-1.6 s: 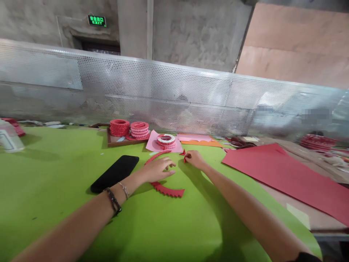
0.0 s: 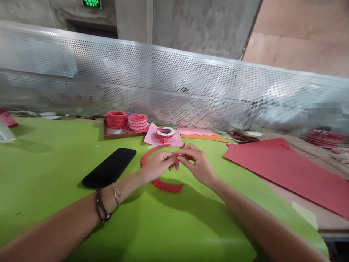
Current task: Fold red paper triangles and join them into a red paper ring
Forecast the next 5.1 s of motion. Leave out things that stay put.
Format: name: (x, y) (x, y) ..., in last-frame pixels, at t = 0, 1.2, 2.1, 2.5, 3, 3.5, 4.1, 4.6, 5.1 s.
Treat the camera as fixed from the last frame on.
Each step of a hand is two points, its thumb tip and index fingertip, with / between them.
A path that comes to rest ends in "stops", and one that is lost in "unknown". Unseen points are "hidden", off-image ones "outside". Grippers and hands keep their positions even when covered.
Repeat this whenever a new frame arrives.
curved chain of red paper triangles: (154, 182) (143, 161) (172, 158) (171, 158) (175, 159) (170, 162) (144, 159) stops
folded red paper triangle: (177, 156) (192, 150) (186, 155) (187, 155) (185, 157) (182, 160) (187, 168) (183, 167) (184, 173)
left hand: (178, 156)/(178, 167) (173, 192)/(178, 186) (174, 160)/(184, 158) (177, 159)/(185, 156) (178, 157)/(185, 157) (179, 161)/(182, 164) (179, 173)/(179, 175) (176, 172)/(174, 174) (179, 178)/(175, 180)
right hand: (179, 155)/(172, 154) (190, 143)/(192, 147) (192, 156)/(186, 159) (192, 157)/(187, 159) (191, 159)/(187, 161) (187, 162)/(184, 163) (194, 150)/(184, 157) (186, 168)/(182, 165) (185, 178)/(184, 173)

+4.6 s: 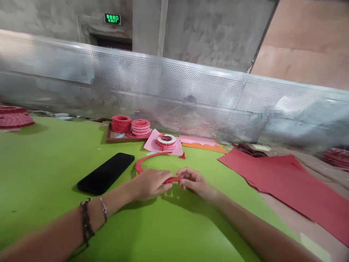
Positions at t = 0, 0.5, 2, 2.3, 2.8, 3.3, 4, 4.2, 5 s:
curved chain of red paper triangles: (139, 169) (140, 169) (141, 173) (140, 170) (138, 169) (138, 169) (138, 169) (138, 169) (157, 179)
folded red paper triangle: (178, 178) (178, 186) (175, 191) hidden hidden hidden hidden hidden hidden
folded red paper triangle: (183, 156) (183, 156) (183, 156) (183, 156) (182, 155) (167, 174) (167, 176) (166, 176) (177, 169)
left hand: (171, 184)/(169, 185) (173, 190)/(169, 192) (171, 201)/(166, 197) (169, 202)/(164, 194) (170, 180)/(170, 174) (166, 174)/(164, 186) (167, 179)/(162, 193) (166, 177)/(161, 191) (158, 184)/(166, 184)
right hand: (180, 180)/(178, 176) (178, 192)/(179, 186) (176, 188)/(177, 186) (183, 156)/(185, 153) (180, 153)/(180, 149) (168, 174)/(168, 179) (169, 175)/(170, 178) (167, 176)/(168, 178) (177, 170)/(175, 172)

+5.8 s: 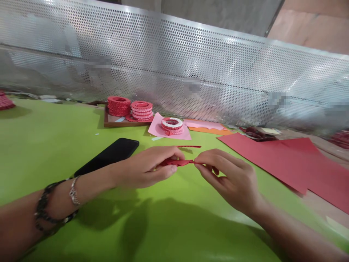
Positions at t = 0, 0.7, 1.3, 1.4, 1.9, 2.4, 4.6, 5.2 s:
curved chain of red paper triangles: (168, 162) (169, 163) (168, 164) (168, 165) (167, 168) (169, 174) (147, 156) (148, 155)
folded red paper triangle: (191, 162) (189, 163) (189, 163) (189, 164) (187, 166) (193, 179) hidden hidden
left hand: (176, 166)/(181, 167) (178, 167)/(179, 169) (179, 167)/(179, 169) (178, 168)/(180, 170) (178, 173)/(178, 173) (177, 179)/(177, 179) (175, 195)/(176, 188) (174, 192)/(175, 186)
right hand: (199, 163)/(193, 168) (197, 166)/(193, 169) (201, 165)/(193, 169) (200, 166)/(192, 169) (197, 171)/(190, 174) (195, 182)/(191, 174) (165, 138)/(165, 133) unknown

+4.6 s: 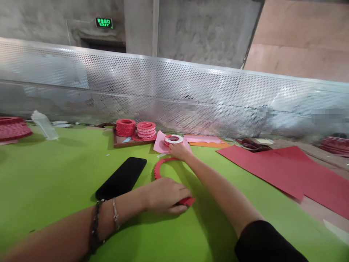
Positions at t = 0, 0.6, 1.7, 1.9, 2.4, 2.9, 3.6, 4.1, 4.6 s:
curved chain of red paper triangles: (157, 172) (158, 171) (170, 192) (170, 192) (170, 192) (170, 192) (170, 192) (170, 192) (158, 176)
folded red paper triangle: (170, 148) hidden (181, 175) (182, 174) (183, 176) (185, 180) (188, 174) (186, 171) (199, 151)
left hand: (185, 208)/(185, 203) (184, 206)/(184, 200) (184, 168)/(184, 167) (184, 169)/(182, 170) (185, 169)/(181, 175) (187, 171)/(183, 178) (187, 170)/(186, 180) (187, 169)/(183, 181) (189, 211)/(192, 194)

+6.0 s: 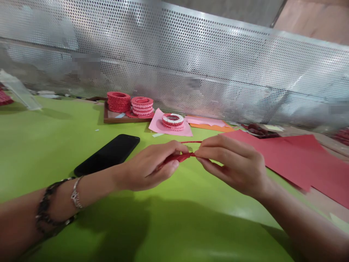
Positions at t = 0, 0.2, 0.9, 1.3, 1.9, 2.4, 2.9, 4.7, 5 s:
curved chain of red paper triangles: (173, 158) (173, 158) (171, 161) (172, 161) (172, 163) (173, 169) (170, 168) (170, 160) (171, 158)
folded red paper triangle: (194, 154) (193, 154) (191, 157) (188, 157) (199, 157) (199, 170) (190, 168) hidden hidden
left hand: (176, 159)/(187, 159) (176, 160)/(187, 159) (178, 162)/(185, 163) (180, 163)/(184, 163) (181, 166)/(185, 167) (181, 172)/(185, 174) (179, 172)/(185, 173) (155, 122)/(152, 118) (157, 126)/(157, 120)
right hand: (201, 157)/(195, 161) (204, 154)/(194, 160) (203, 157)/(194, 161) (200, 159)/(194, 164) (200, 162)/(198, 158) (203, 172)/(197, 167) (190, 173)/(192, 165) (199, 141)/(196, 128) (197, 139)/(192, 139)

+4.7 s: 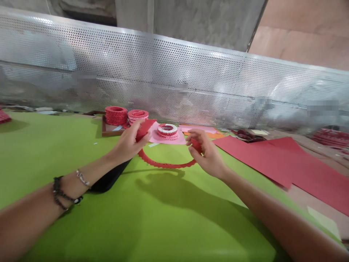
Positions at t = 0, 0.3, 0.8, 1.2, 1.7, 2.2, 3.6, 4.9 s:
curved chain of red paper triangles: (165, 165) (166, 163) (163, 164) (170, 178) (172, 179) (174, 182) (177, 175) (176, 181)
left hand: (150, 133)/(148, 129) (152, 137)/(152, 131) (148, 131)/(145, 130) (152, 141)/(151, 138) (159, 182)/(164, 176) (162, 183)/(164, 181) (166, 176)/(168, 172) (167, 184)/(170, 181)
right hand: (190, 147)/(187, 136) (187, 146)/(184, 146) (190, 142)/(189, 135) (191, 146)/(188, 141) (194, 184)/(188, 178) (186, 183)/(184, 180) (202, 179)/(190, 171) (187, 183)/(181, 183)

